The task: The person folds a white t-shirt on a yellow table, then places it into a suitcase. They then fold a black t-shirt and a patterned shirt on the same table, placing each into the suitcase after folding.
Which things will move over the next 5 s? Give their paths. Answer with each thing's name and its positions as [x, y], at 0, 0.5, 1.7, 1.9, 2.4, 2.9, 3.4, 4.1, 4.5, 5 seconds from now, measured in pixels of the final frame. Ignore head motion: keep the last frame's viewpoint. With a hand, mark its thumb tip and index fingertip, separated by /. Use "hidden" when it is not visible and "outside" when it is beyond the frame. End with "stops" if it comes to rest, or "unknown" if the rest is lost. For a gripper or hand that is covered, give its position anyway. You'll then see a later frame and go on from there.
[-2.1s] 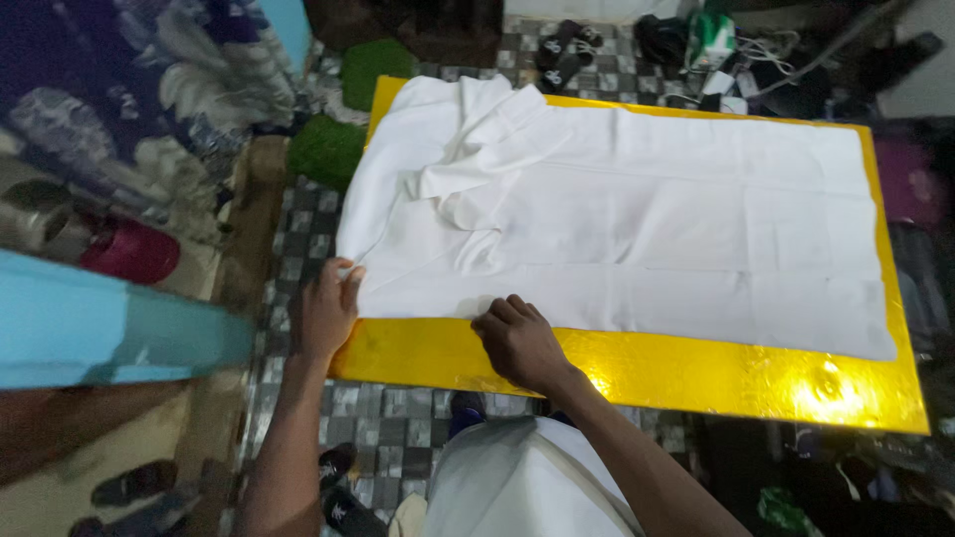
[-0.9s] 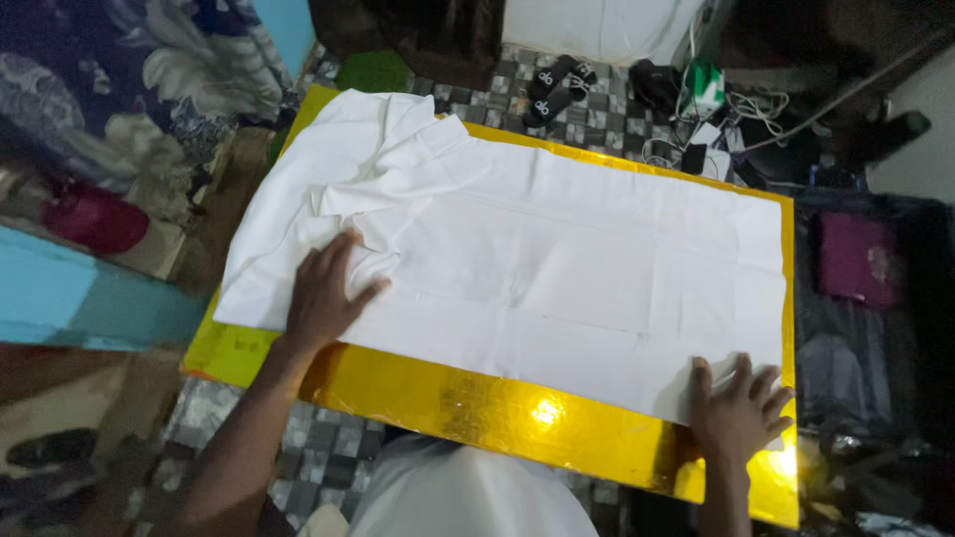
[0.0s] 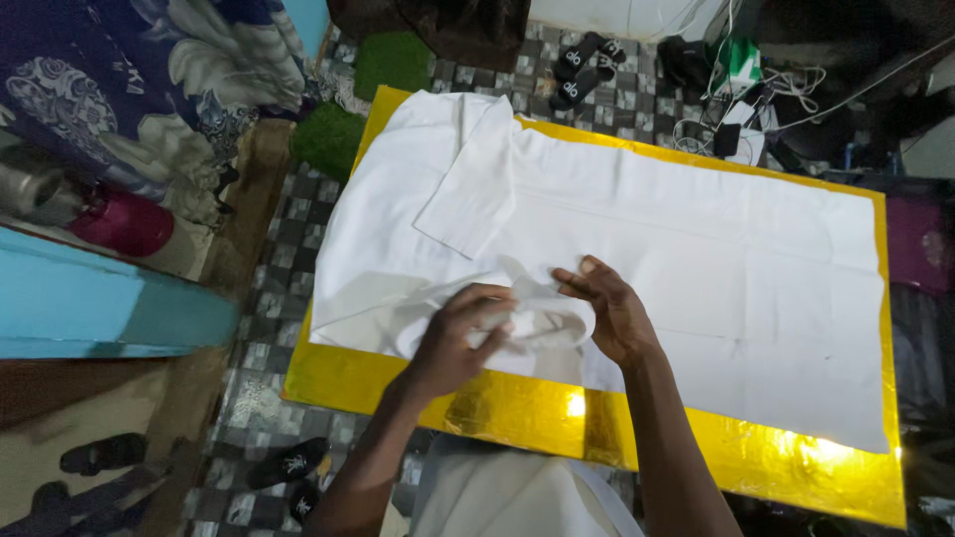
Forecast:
white shirt with blue inner collar: [597, 254] [559, 262] [566, 262] [569, 271] [574, 270] [561, 263] [559, 273] [561, 284] [571, 287] [599, 272]
left hand: [510, 328]/[516, 303] [344, 328]/[334, 311] [431, 233]/[426, 230] [438, 293]/[432, 284] [412, 328]/[404, 287] [458, 285]/[439, 262] [446, 310]/[441, 287] [358, 320]/[386, 276] [347, 307]/[361, 262] [443, 223]/[415, 196]
right hand: [593, 269]/[580, 263] [547, 309]/[552, 305] [693, 350]/[683, 343] [687, 344]/[678, 343] [695, 346]/[690, 348] [680, 342]/[683, 347] [681, 347]/[688, 351] [461, 385]/[460, 360] [493, 342]/[500, 317] [525, 335]/[519, 299]

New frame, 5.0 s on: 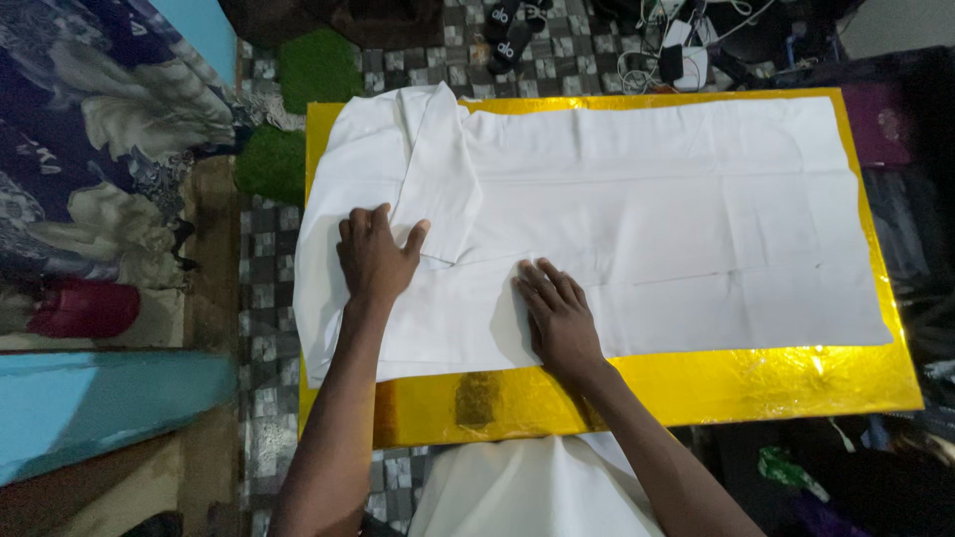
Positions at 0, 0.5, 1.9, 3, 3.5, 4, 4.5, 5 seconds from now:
white shirt with blue inner collar: [589, 231] [557, 227] [555, 239] [551, 262] [565, 271] [574, 263] [613, 285] [580, 311]
left hand: [423, 229]/[387, 210] [272, 192]/[265, 170] [225, 281]/[215, 297] [469, 194]/[418, 163] [429, 188]/[363, 166] [399, 189]/[365, 172] [393, 356]/[377, 346] [482, 324]/[506, 300]
right hand: [535, 314]/[519, 281] [676, 181]/[672, 156] [799, 224]/[798, 201] [726, 193]/[753, 169] [725, 168]/[795, 149] [757, 167]/[823, 144] [555, 320]/[541, 301] [486, 383]/[509, 320]

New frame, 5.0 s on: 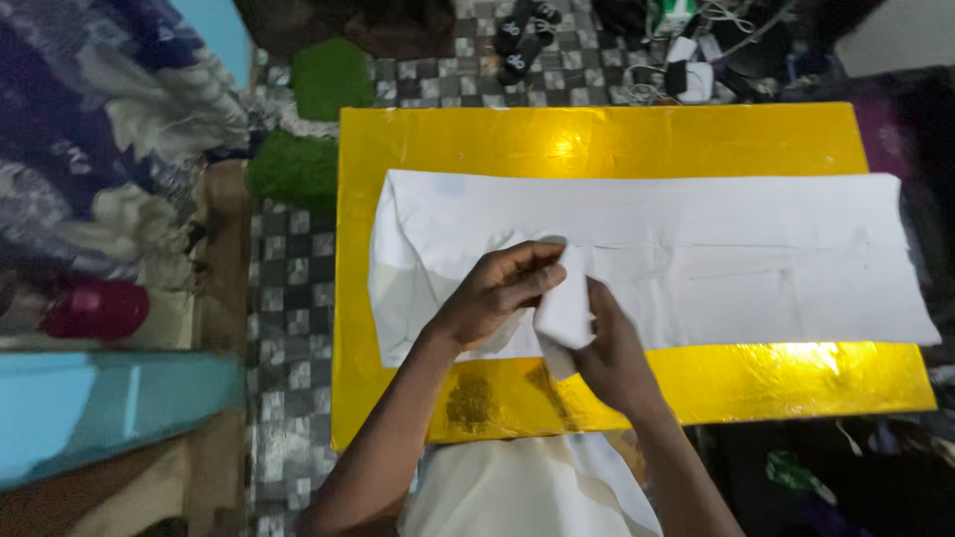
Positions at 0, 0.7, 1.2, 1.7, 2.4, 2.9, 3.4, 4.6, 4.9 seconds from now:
white shirt with blue inner collar: [642, 265] [611, 256] [608, 252] [592, 246] [595, 246] [613, 240] [632, 236] [579, 249] [575, 257]
left hand: [553, 274]/[569, 258] [396, 181]/[392, 173] [402, 190]/[378, 168] [471, 228]/[450, 217] [462, 202]/[417, 171] [507, 194]/[470, 175] [476, 184]/[474, 167] [459, 223]/[426, 183] [463, 224]/[432, 189]
right hand: [550, 334]/[568, 280] [744, 231]/[735, 233] [712, 229]/[725, 208] [713, 220]/[716, 206] [709, 200]/[715, 200] [719, 178]/[721, 172] [588, 282]/[577, 259] [641, 237]/[657, 213] [733, 251]/[769, 236]

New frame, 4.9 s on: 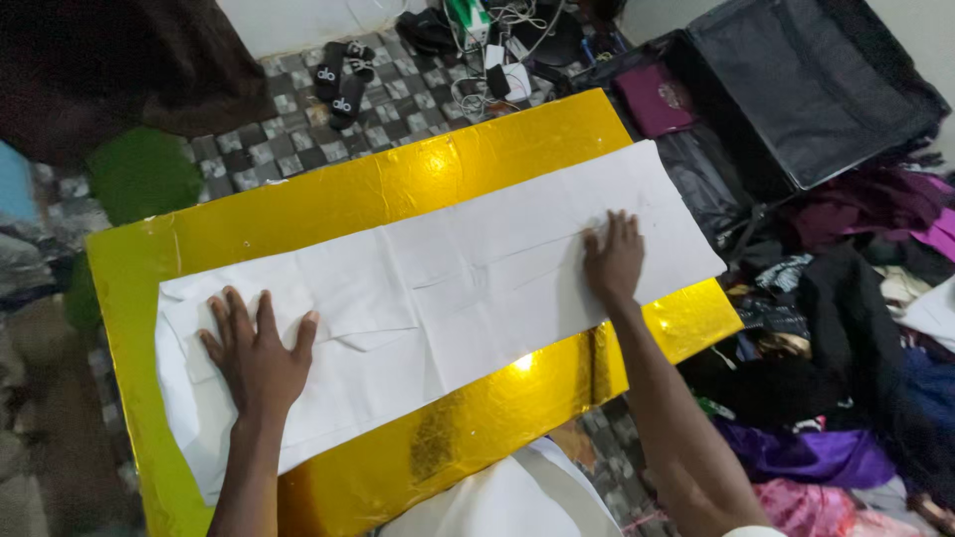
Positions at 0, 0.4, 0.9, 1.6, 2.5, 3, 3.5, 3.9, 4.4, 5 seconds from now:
white shirt with blue inner collar: [448, 298] [422, 303] [418, 316] [468, 307] [408, 312] [386, 335] [346, 349] [334, 331] [339, 355] [357, 341]
left hand: [317, 317]/[271, 291] [369, 315]/[326, 285] [362, 326]/[325, 297] [418, 320]/[378, 291] [345, 314]/[375, 306] [243, 360]/[258, 329] [229, 317]/[269, 285] [230, 262]/[284, 229] [179, 365]/[197, 336] [227, 365]/[182, 334]
right hand: [588, 234]/[612, 211] [625, 183]/[664, 163] [627, 187]/[642, 188] [679, 175]/[691, 181] [388, 351]/[368, 329] [485, 266]/[477, 260] [428, 419]/[414, 408] [401, 410]/[373, 381] [473, 402]/[464, 382] [494, 382]/[494, 370]

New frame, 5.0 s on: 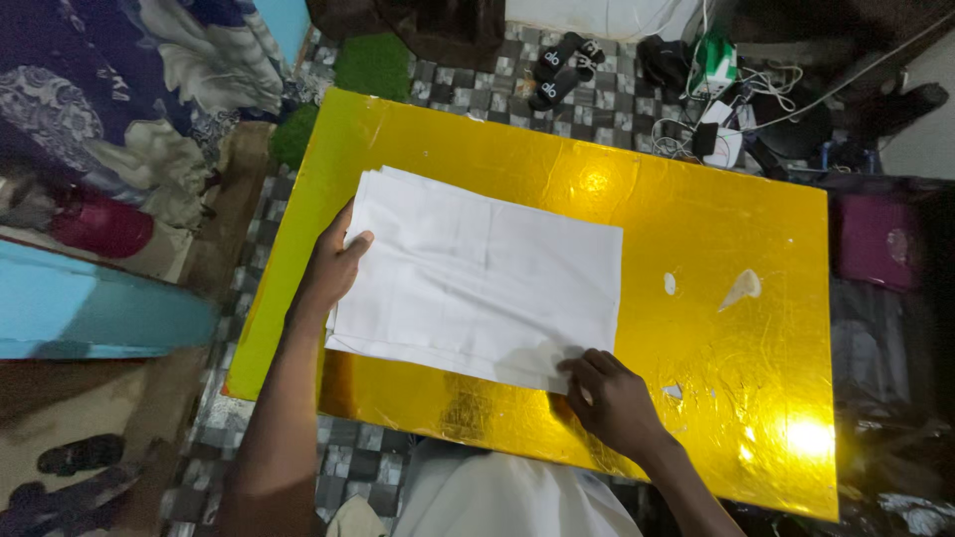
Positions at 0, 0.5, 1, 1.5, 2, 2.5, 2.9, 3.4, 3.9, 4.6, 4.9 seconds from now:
white shirt with blue inner collar: [477, 283] [481, 283] [494, 284] [492, 278] [503, 287] [522, 290] [515, 290] [513, 285] [465, 276] [473, 283] [460, 291]
left hand: [372, 236]/[358, 192] [380, 240]/[360, 200] [391, 247]/[367, 218] [422, 289]/[400, 252] [446, 328]/[427, 267] [534, 259]/[537, 237] [519, 252]/[526, 232] [472, 246]/[513, 247] [424, 255]/[420, 207] [431, 312]/[415, 277] [461, 244]/[483, 178]
right hand: [566, 396]/[573, 387] [607, 272]/[615, 261] [614, 243]/[634, 229] [562, 282]/[587, 247] [559, 310]/[589, 272] [635, 324]/[669, 315] [634, 333]/[639, 303] [557, 306]/[581, 254] [507, 302]/[516, 267] [535, 287]/[574, 260] [516, 321]/[562, 298]

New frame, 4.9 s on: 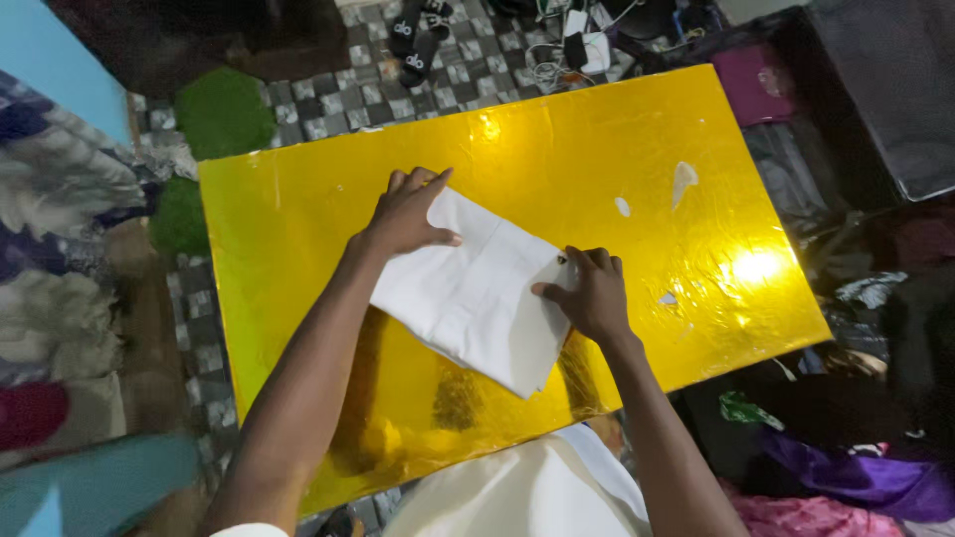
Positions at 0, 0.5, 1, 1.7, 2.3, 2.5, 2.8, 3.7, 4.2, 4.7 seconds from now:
white shirt with blue inner collar: [475, 291] [528, 250] [533, 235] [533, 248] [547, 335] [586, 363] [689, 338] outside [885, 184] [814, 164]
left hand: [453, 246]/[444, 175] [483, 206]/[461, 184] [447, 293]/[454, 284] [483, 262]/[429, 254] [497, 340]/[484, 318] [509, 358]/[500, 327] [607, 314]/[600, 271] [884, 184]/[930, 199] [807, 148]/[803, 149] [765, 131]/[770, 135]
right hand: [538, 294]/[569, 253] [604, 251]/[614, 235] [653, 284]/[635, 267] [580, 240]/[608, 192] [602, 323]/[604, 288] [655, 361]/[644, 324] [774, 343]/[763, 300] outside [952, 192]/[917, 198] [855, 188]/[840, 189]

